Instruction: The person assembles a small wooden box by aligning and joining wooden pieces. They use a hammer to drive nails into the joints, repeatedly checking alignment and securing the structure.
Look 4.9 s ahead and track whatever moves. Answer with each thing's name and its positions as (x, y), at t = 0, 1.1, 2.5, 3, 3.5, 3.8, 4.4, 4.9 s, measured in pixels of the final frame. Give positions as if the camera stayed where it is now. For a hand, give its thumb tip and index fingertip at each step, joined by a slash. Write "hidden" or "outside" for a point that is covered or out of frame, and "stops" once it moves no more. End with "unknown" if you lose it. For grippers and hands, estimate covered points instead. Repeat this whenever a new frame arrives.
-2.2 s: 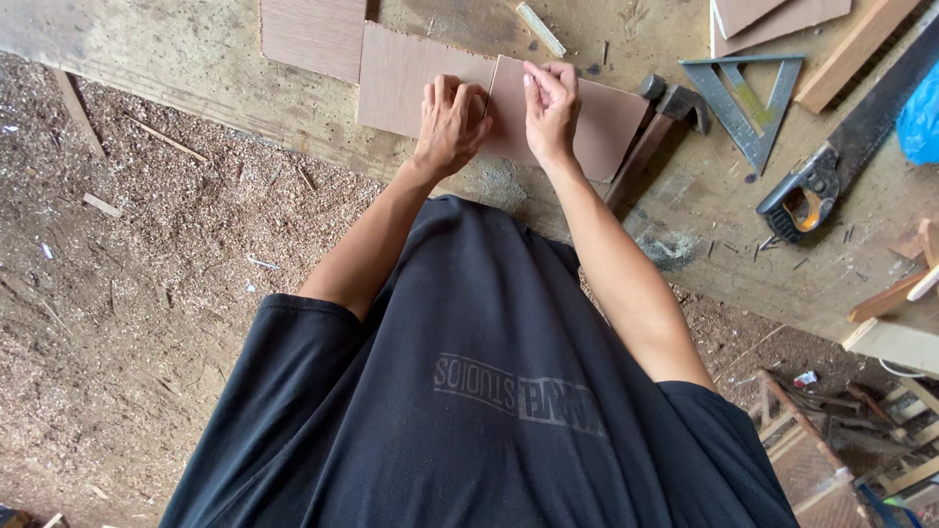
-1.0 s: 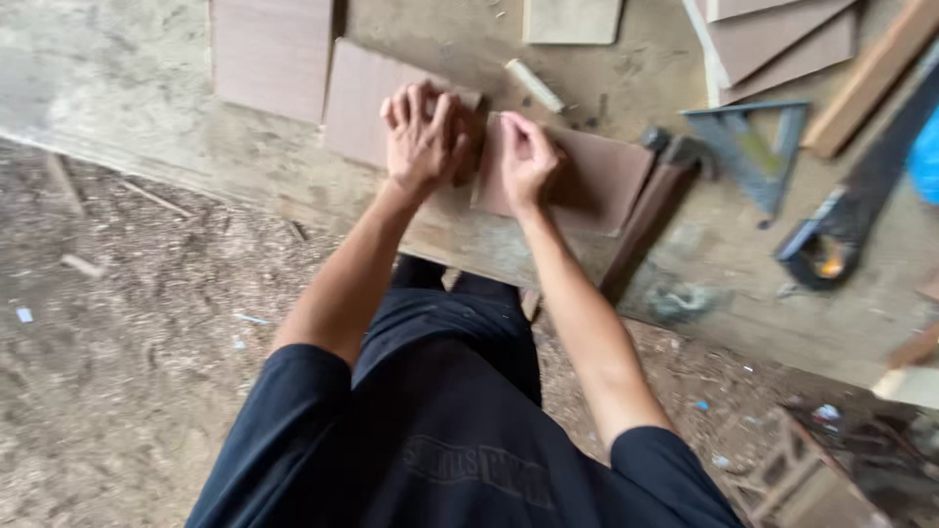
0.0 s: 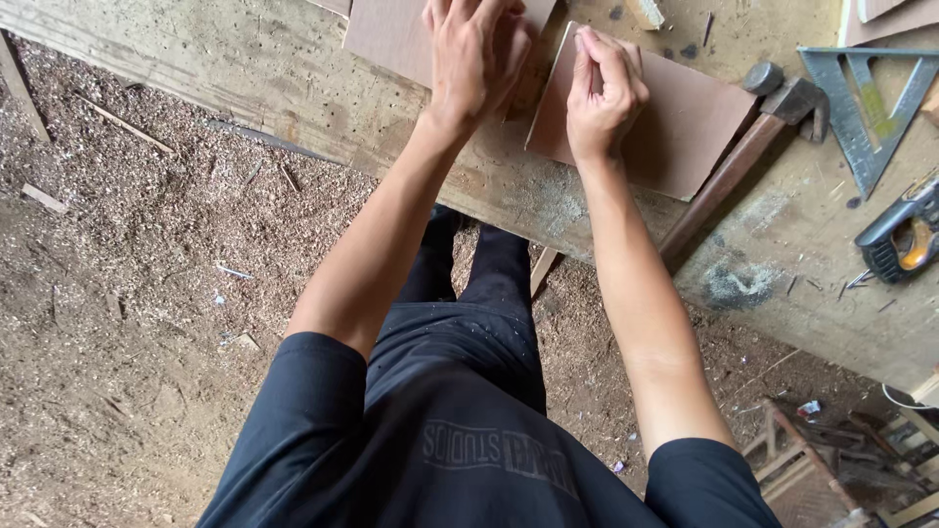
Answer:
reddish-brown plywood panel: (641, 113) (640, 109) (614, 127) (611, 130) (611, 132) (605, 143) (609, 131) (615, 123)
claw hammer with wooden handle: (738, 161) (738, 161) (628, 122) (607, 113) (606, 115) (604, 124) (621, 138) (646, 141)
left hand: (525, 23)/(523, 3) (567, 21)/(566, 8) (564, 27)/(564, 14) (560, 33)/(561, 14) (562, 34)/(561, 19) (562, 40)/(562, 25) (555, 66)/outside (556, 69)/outside
right hand: (580, 36)/(582, 29) (674, 89)/(705, 68) (612, 142)/(628, 136) (595, 132)/(606, 131) (595, 131)/(605, 130) (595, 135)/(603, 140) (603, 146)/(614, 157) (618, 135)/(620, 142)

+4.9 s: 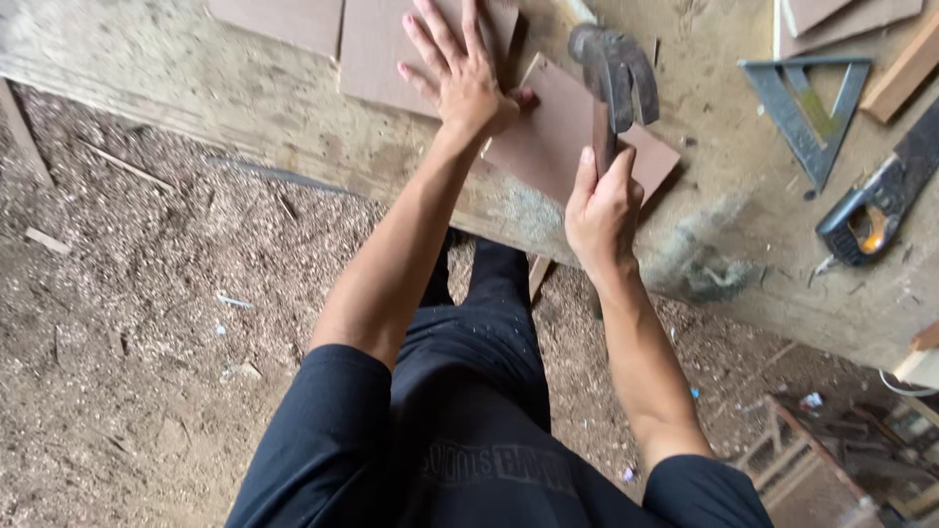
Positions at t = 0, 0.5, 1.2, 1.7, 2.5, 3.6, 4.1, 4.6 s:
reddish-brown plywood panel: (580, 141) (577, 150) (577, 137) (571, 136) (576, 127) (481, 169) stops
claw hammer with wooden handle: (606, 154) (580, 148) (596, 150) (584, 165) (586, 128) (604, 214) (575, 209) (567, 222)
left hand: (523, 98)/(456, 0) (524, 102)/outside (523, 85)/(510, 57) (520, 80)/(517, 63) (518, 82)/(519, 68) (527, 190)/(505, 105) (509, 211)/(513, 115) (518, 196)/(518, 110)
right hand: (581, 151)/(584, 157) (576, 153)/(578, 156) (579, 160)/(586, 168) (572, 172)/(579, 183) (577, 148)/(584, 154) (586, 216)/(597, 219) (548, 209)/(574, 215) (549, 209)/(575, 213)

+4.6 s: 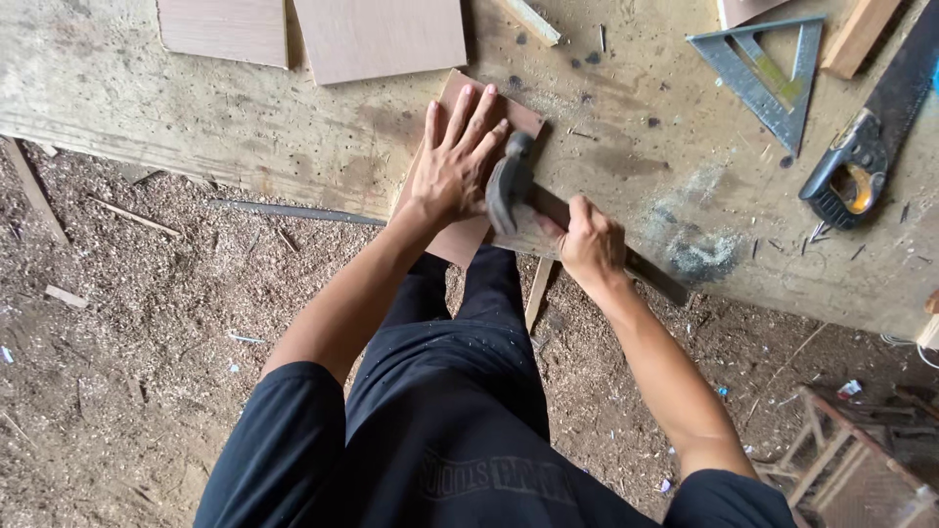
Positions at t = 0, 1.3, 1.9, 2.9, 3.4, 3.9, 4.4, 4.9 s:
reddish-brown plywood panel: (467, 167) (469, 143) (470, 143) (557, 162) (637, 101) (617, 117) (622, 140) (584, 94)
pale pink plywood panel: (381, 29) (381, 29) (381, 29) (381, 29) (381, 29) (381, 29) outside (450, 100)
claw hammer with wooden handle: (565, 217) (652, 251) (623, 177) (664, 155) (685, 145) stops
left hand: (512, 195)/(503, 110) (516, 145)/(515, 90) (519, 151)/(513, 86) (611, 186)/(611, 192) (654, 182)/(623, 150) (453, 7)/outside (456, 76)/outside (467, 159)/outside
right hand: (545, 205)/(572, 207) (634, 262)/(644, 222) (610, 180)/(613, 179) (645, 152)/(675, 141) (685, 42)/(633, 67) (673, 42)/(660, 84) (661, 48)/(674, 100) (547, 7)/(606, 49)

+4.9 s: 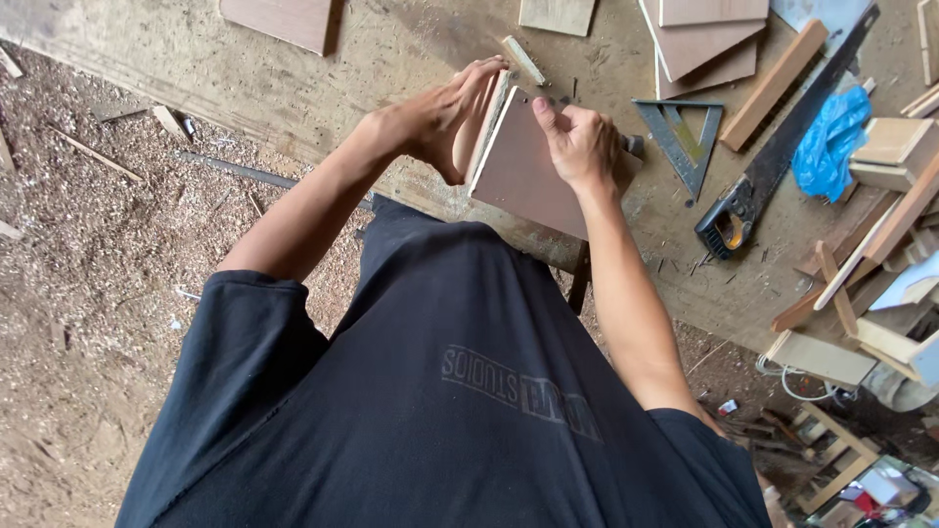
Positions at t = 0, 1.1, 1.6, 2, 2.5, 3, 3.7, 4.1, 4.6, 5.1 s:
pale pink plywood panel: (478, 129) (466, 137) (441, 140) (439, 141) (437, 141) (439, 140) (438, 139) (440, 139) (438, 139) (446, 137)
left hand: (457, 187)/(495, 63) (468, 197)/(504, 70) (516, 130)/(509, 79) (515, 133)/(506, 76) (517, 131)/(508, 75) (515, 130)/(510, 67) (514, 132)/(509, 75) (515, 132)/(510, 73) (516, 131)/(510, 77) (508, 135)/(510, 81)
right hand: (538, 105)/(562, 144) (536, 98)/(574, 132) (534, 98)/(573, 130) (530, 100)/(573, 130) (537, 97)/(577, 129) (536, 96)/(579, 128) (540, 99)/(582, 128) (537, 96)/(579, 129) (543, 96)/(584, 127) (530, 97)/(575, 131)

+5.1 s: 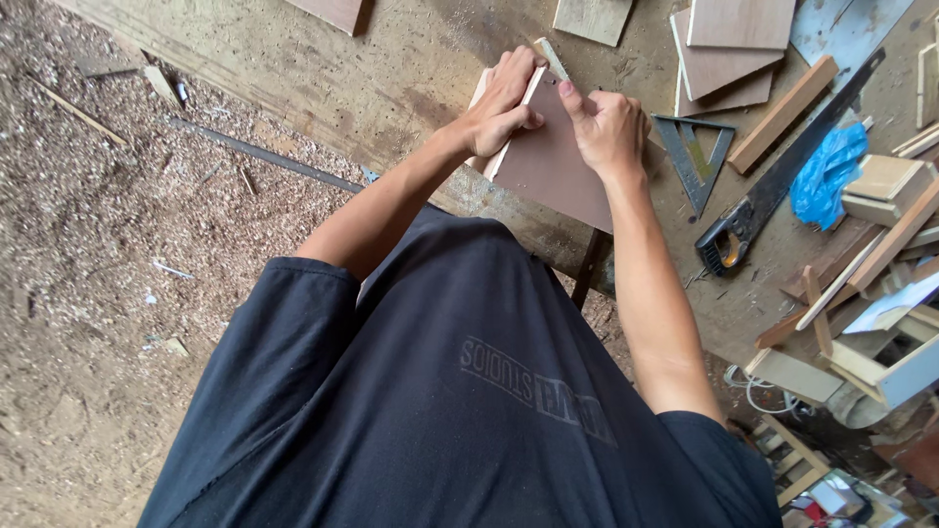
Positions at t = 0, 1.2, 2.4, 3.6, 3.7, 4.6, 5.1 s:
reddish-brown plywood panel: (560, 153) (574, 153) (548, 153) (539, 137) (539, 136) (529, 139) (516, 140)
pale pink plywood panel: (486, 120) (494, 121) (498, 80) (449, 82) (448, 82) (432, 86) (432, 86)
left hand: (533, 127)/(540, 73) (525, 109)/(528, 48) (454, 114)/(479, 88) (451, 72)/(474, 49) (452, 72)/(472, 51) (489, 100)/(492, 124) (482, 99)/(492, 115)
right hand: (561, 91)/(596, 131) (547, 93)/(581, 127) (557, 76)/(577, 131) (568, 49)/(583, 107) (566, 48)/(581, 107) (560, 46)/(568, 107) (548, 49)/(562, 107)

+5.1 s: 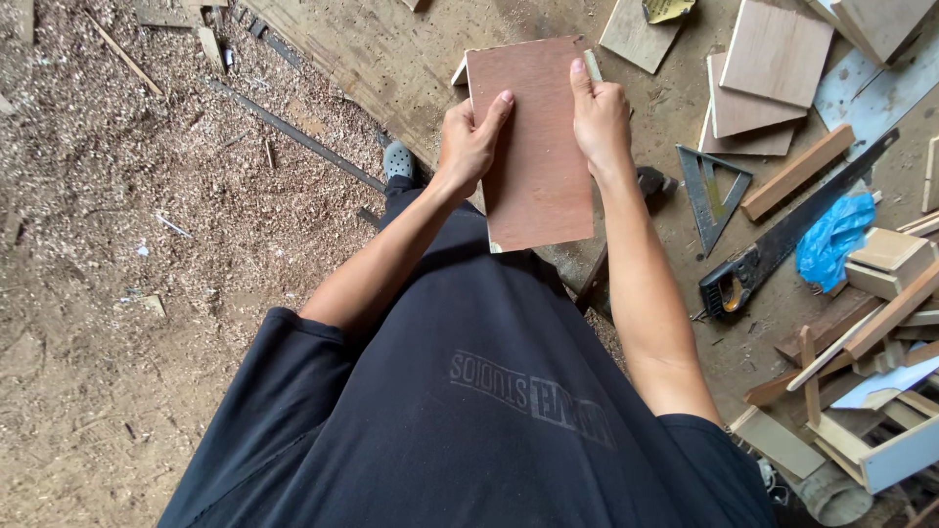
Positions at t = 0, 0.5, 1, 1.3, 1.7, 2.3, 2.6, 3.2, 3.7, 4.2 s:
reddish-brown plywood panel: (533, 144) (533, 144) (503, 94) (523, 68) (519, 53) (510, 55) (499, 57) (504, 37) stops
pale pink plywood panel: (461, 72) (508, 34) (551, 1) (569, 18) (587, 34) (576, 34) (559, 49) (559, 45) (563, 53) (565, 57)
left hand: (507, 95)/(514, 115) (513, 91)/(517, 107) (519, 41)/(487, 58) (570, 1)/(528, 14) outside (555, 9)/(503, 3) (545, 23)/(493, 9) (552, 20)/outside (546, 24)/(505, 3) (543, 27)/(503, 5)
right hand: (577, 62)/(582, 121) (599, 70)/(594, 55) (569, 78)/(565, 79) (581, 67)/(575, 80) (584, 67)/(580, 83) (565, 85)/(575, 81) (551, 104)/(596, 34) (552, 94)/(590, 33) (553, 96)/(593, 38) (554, 95)/(596, 39)

